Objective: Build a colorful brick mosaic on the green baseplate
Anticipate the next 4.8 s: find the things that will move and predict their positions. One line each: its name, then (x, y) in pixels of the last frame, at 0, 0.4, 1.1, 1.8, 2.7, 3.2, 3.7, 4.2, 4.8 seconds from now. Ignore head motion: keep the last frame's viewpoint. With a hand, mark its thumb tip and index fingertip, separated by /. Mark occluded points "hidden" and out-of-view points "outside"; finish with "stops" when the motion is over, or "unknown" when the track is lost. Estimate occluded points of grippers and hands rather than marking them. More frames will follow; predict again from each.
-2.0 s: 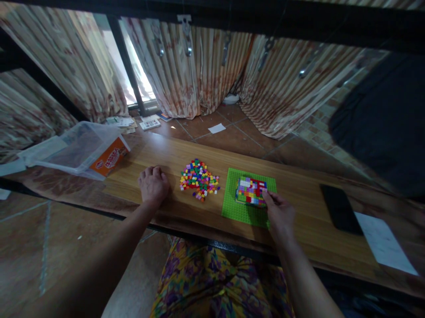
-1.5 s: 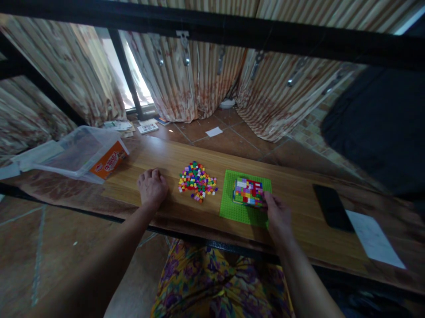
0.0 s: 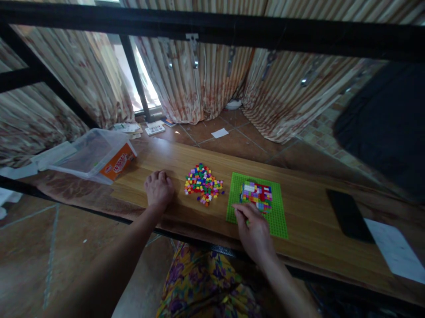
right hand: (239, 211)/(231, 207) (278, 205)/(277, 204) (275, 203)/(273, 199) (271, 198)/(273, 196) (258, 202)/(255, 199) (207, 207)/(207, 206) (218, 209)/(211, 205) (265, 211)/(261, 209) (265, 205)/(262, 204)

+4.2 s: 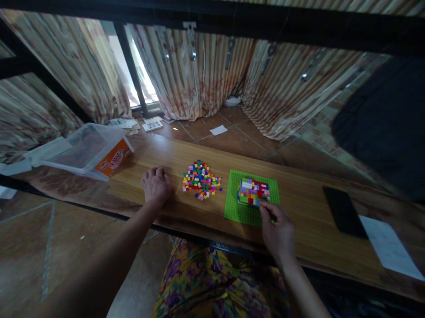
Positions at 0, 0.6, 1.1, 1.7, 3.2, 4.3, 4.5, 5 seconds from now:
small orange brick: hidden hidden hidden hidden (214, 192) (241, 231) (246, 242) (261, 281)
small orange brick: hidden hidden hidden hidden hidden (238, 229) (242, 240) (258, 278)
left hand: (166, 175)/(164, 170) (166, 175)/(164, 170) (166, 175)/(164, 171) (166, 175)/(164, 170) (166, 176)/(164, 171) (249, 238)/(242, 237) (257, 249)/(249, 248) (274, 287)/(259, 284)
right hand: (263, 208)/(259, 205) (263, 201)/(259, 200) (264, 202)/(260, 200) (261, 201)/(260, 202) (216, 197)/(211, 191) (247, 238)/(239, 232) (248, 249)/(241, 240) (265, 290)/(253, 272)

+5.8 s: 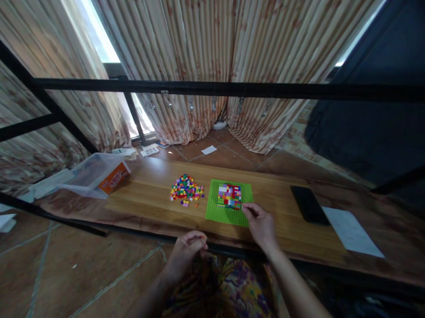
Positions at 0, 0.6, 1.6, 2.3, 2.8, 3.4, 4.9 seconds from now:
small orange brick: (242, 207) (231, 197) (233, 197) hidden hidden hidden hidden
small orange brick: (204, 239) (205, 230) (207, 231) (222, 219) (232, 211) (235, 198) (245, 199)
left hand: (208, 239)/(207, 242) (208, 232)/(207, 235) (210, 232)/(210, 236) (224, 222)/(222, 213) (224, 224)/(226, 215) (215, 221)/(217, 222) (216, 222)/(217, 216)
right hand: (243, 207)/(240, 208) (234, 198)/(231, 199) (235, 200)/(230, 199) (226, 216)/(222, 217) (234, 210)/(232, 213) (237, 199)/(236, 200) (244, 198)/(244, 201)

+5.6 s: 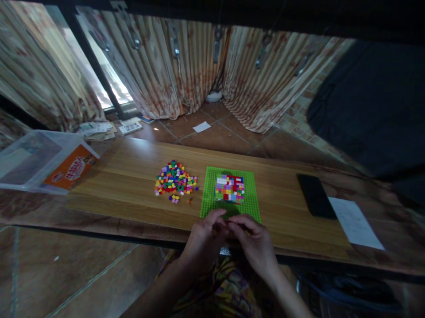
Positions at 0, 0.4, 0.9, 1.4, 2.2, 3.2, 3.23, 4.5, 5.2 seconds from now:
small orange brick: (226, 222) (243, 193) (242, 193) (242, 192) hidden hidden hidden hidden hidden
small dark orange brick: (189, 201) (189, 201) (189, 201) (189, 201) (189, 200) hidden hidden (247, 194) (243, 192)
left hand: (224, 230)/(227, 213) (212, 223)/(215, 215) (209, 222)/(212, 216) (205, 220)/(208, 214) (189, 202)/(191, 203) (237, 224)/(237, 226) (237, 224)/(237, 226) (205, 215)/(209, 212) (205, 214)/(210, 212)
right hand: (232, 223)/(228, 223) (244, 195)/(243, 194) (244, 194)/(243, 193) (241, 192)/(244, 192) (255, 193)/(253, 196) (236, 222)/(235, 220) (237, 222)/(235, 220) (248, 191)/(247, 194) (244, 192)/(243, 193)

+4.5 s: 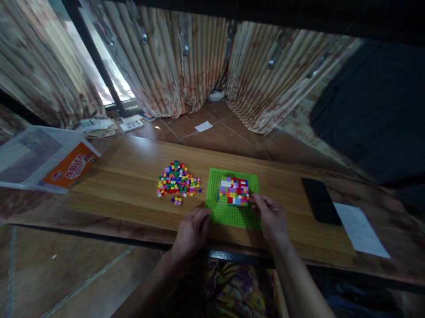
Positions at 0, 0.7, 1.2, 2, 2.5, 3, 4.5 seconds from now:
small purple brick: (200, 191) (200, 191) (200, 191) (199, 182) (234, 184) (237, 182) hidden
left hand: (208, 218)/(213, 215) (208, 218)/(213, 215) (189, 196)/(194, 191) (200, 191)/(202, 193) (233, 188)/(240, 189) (235, 188)/(240, 188) (236, 195)/(240, 191)
right hand: (253, 195)/(251, 197) (249, 195)/(247, 196) (270, 198)/(263, 200) (271, 202)/(267, 203) (271, 201)/(266, 203) stops

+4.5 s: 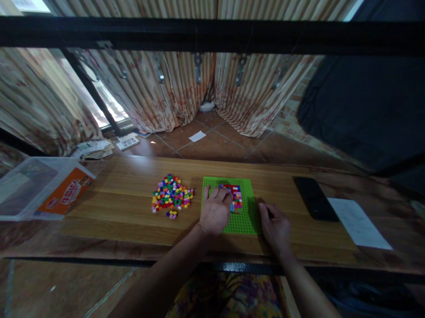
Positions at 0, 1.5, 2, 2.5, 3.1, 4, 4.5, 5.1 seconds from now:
left hand: (229, 202)/(233, 198) (189, 203)/(193, 203) (213, 201)/(216, 195) (227, 199)/(230, 197) (228, 199)/(233, 189) (225, 207)/(233, 198) (227, 208)/(234, 199) (169, 225)/(173, 218)

